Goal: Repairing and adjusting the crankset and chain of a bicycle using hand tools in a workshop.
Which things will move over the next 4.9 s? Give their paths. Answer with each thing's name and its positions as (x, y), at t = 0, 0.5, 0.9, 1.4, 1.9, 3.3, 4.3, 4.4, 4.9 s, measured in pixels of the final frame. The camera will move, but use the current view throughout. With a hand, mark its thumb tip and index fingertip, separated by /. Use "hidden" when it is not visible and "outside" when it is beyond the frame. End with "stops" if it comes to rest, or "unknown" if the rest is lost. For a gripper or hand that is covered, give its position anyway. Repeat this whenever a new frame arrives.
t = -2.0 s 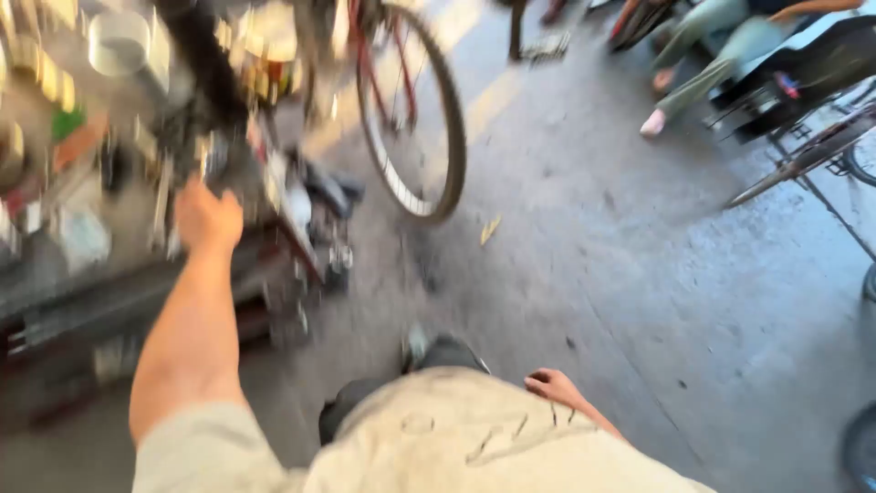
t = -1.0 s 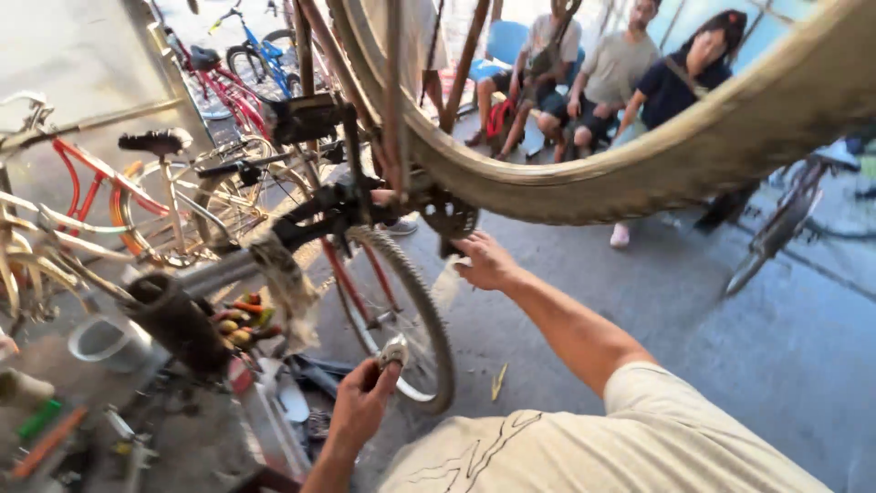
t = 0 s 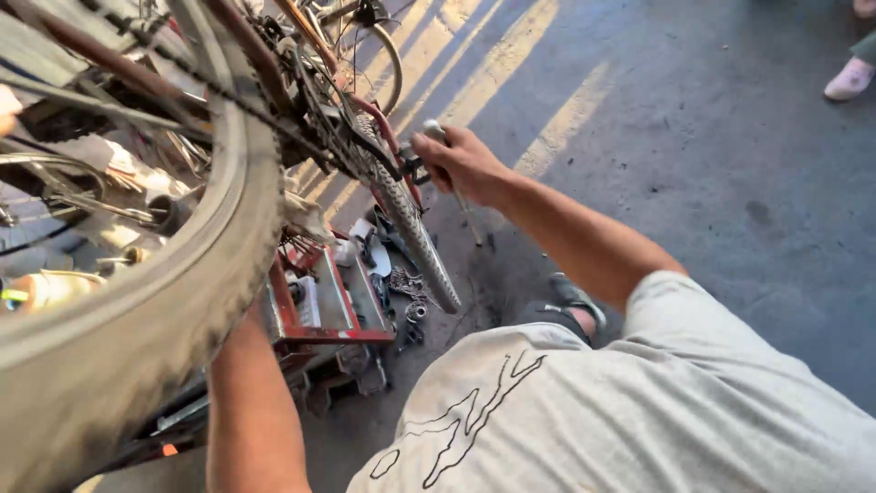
metal ratchet wrench: (454, 185) (382, 111) (372, 126) (377, 130) (372, 126) (378, 153) (376, 120) (393, 149) (393, 141)
black bicycle crankset with pedals: (342, 130) (331, 171) (325, 178) (320, 173) (328, 172) (320, 143) (329, 140) (339, 138) (344, 111)
left hand: (325, 249)/(333, 259) (304, 267)/(319, 276) (277, 260)/(299, 270) (287, 247)/(277, 249) (301, 251)/(283, 247) (263, 210)/(284, 223) (295, 233)/(271, 215) (298, 232)/(272, 207) (407, 127)/(388, 128)
right hand: (409, 137)/(430, 171) (356, 99)/(370, 122) (346, 125)/(357, 124) (355, 126)/(360, 117) (364, 110)/(358, 120) (393, 166)/(401, 191) (375, 106)/(377, 111) (396, 174)/(416, 178) (446, 222)/(445, 222)

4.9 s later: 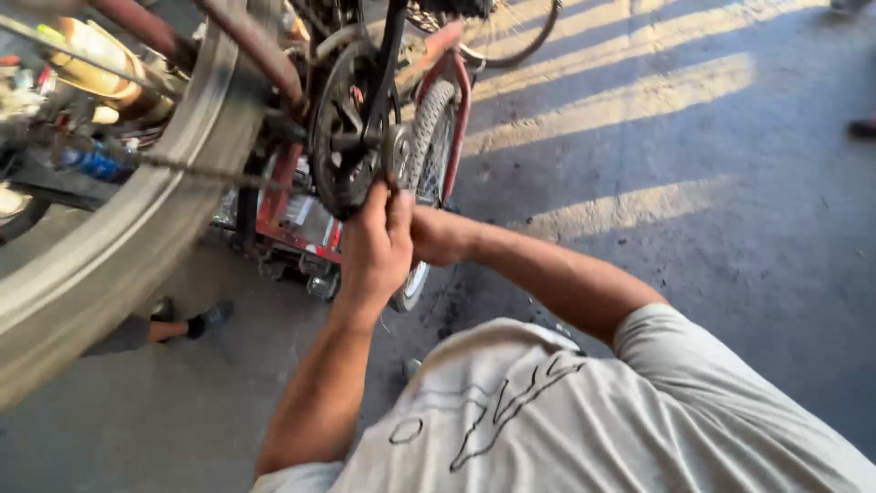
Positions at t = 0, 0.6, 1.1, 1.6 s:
metal ratchet wrench: (398, 178) (324, 229) (401, 177) (365, 212)
left hand: (403, 190)/(393, 170) (367, 183)/(363, 185) (406, 190)/(404, 186) (402, 168)/(371, 178)
right hand: (400, 279)/(403, 274) (386, 162)/(370, 146) (419, 132)/(414, 137) (437, 108)/(407, 128)

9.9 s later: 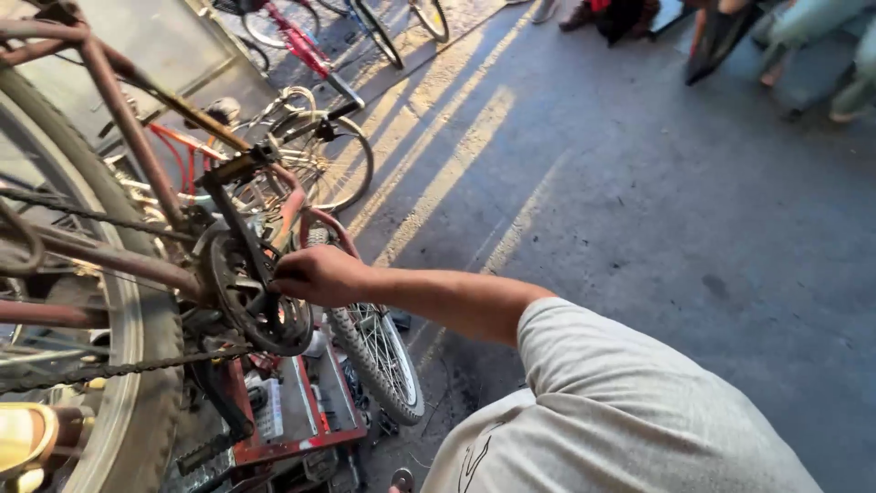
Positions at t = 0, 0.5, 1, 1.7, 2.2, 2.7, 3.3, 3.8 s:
metal ratchet wrench: hidden (428, 442) (432, 464) outside outside (428, 489) (420, 490) (416, 491)
right hand: (272, 288)/(273, 282) (284, 304)/(271, 298) (276, 301)/(266, 296) (296, 276)/(293, 267) (285, 273)/(316, 273) (269, 297)/(284, 305) (266, 303)/(273, 302) (262, 301)/(277, 305)

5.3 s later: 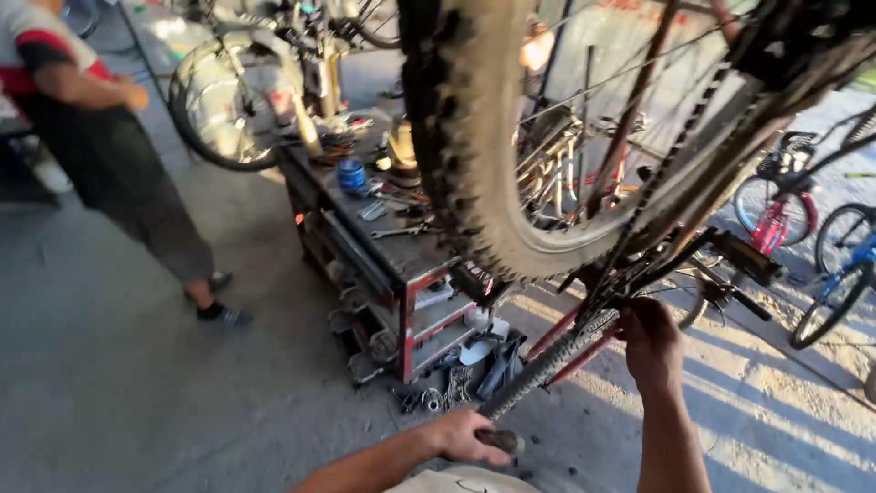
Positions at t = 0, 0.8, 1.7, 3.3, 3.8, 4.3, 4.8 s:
metal ratchet wrench: (493, 440) (448, 466) (390, 478) hidden hidden hidden (344, 394)
left hand: (506, 458)/(495, 450) (467, 478)/(443, 480) (407, 492)/outside unknown
right hand: (626, 313)/(627, 305) (640, 305)/(622, 323) (652, 305)/(641, 307) (623, 306)/(626, 303) (609, 303)/(616, 304) (637, 335)/(662, 332) (552, 451)/(557, 447)

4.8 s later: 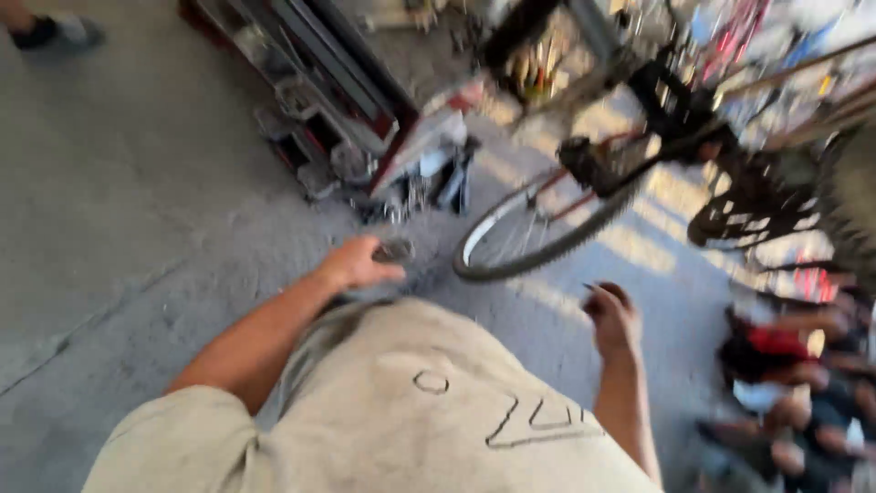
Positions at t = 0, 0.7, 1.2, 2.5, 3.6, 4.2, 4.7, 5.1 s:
metal ratchet wrench: (386, 252) (324, 137) (285, 75) (503, 120) (665, 113) (685, 81) stops
black bicycle crankset with pedals: (725, 185) (725, 185) (725, 185) (746, 190) (776, 146) stops
small metal crank bolt: (590, 288) (455, 150) (459, 41) hidden hidden hidden hidden hidden
left hand: (404, 277)/(381, 262) (331, 154)/(310, 146) (296, 94)/(274, 95) (511, 120)/(480, 132) (688, 96)/(649, 126) (696, 81)/(653, 135) (682, 109)/(672, 135) (669, 113)/(676, 111)
right hand: (593, 294)/(594, 289) (445, 155)/(455, 150) (446, 50)/(453, 43) (655, 86)/(701, 89) (704, 77)/(722, 64) (734, 43)/(740, 44) (716, 51)/(734, 50) (699, 68)/(725, 56)

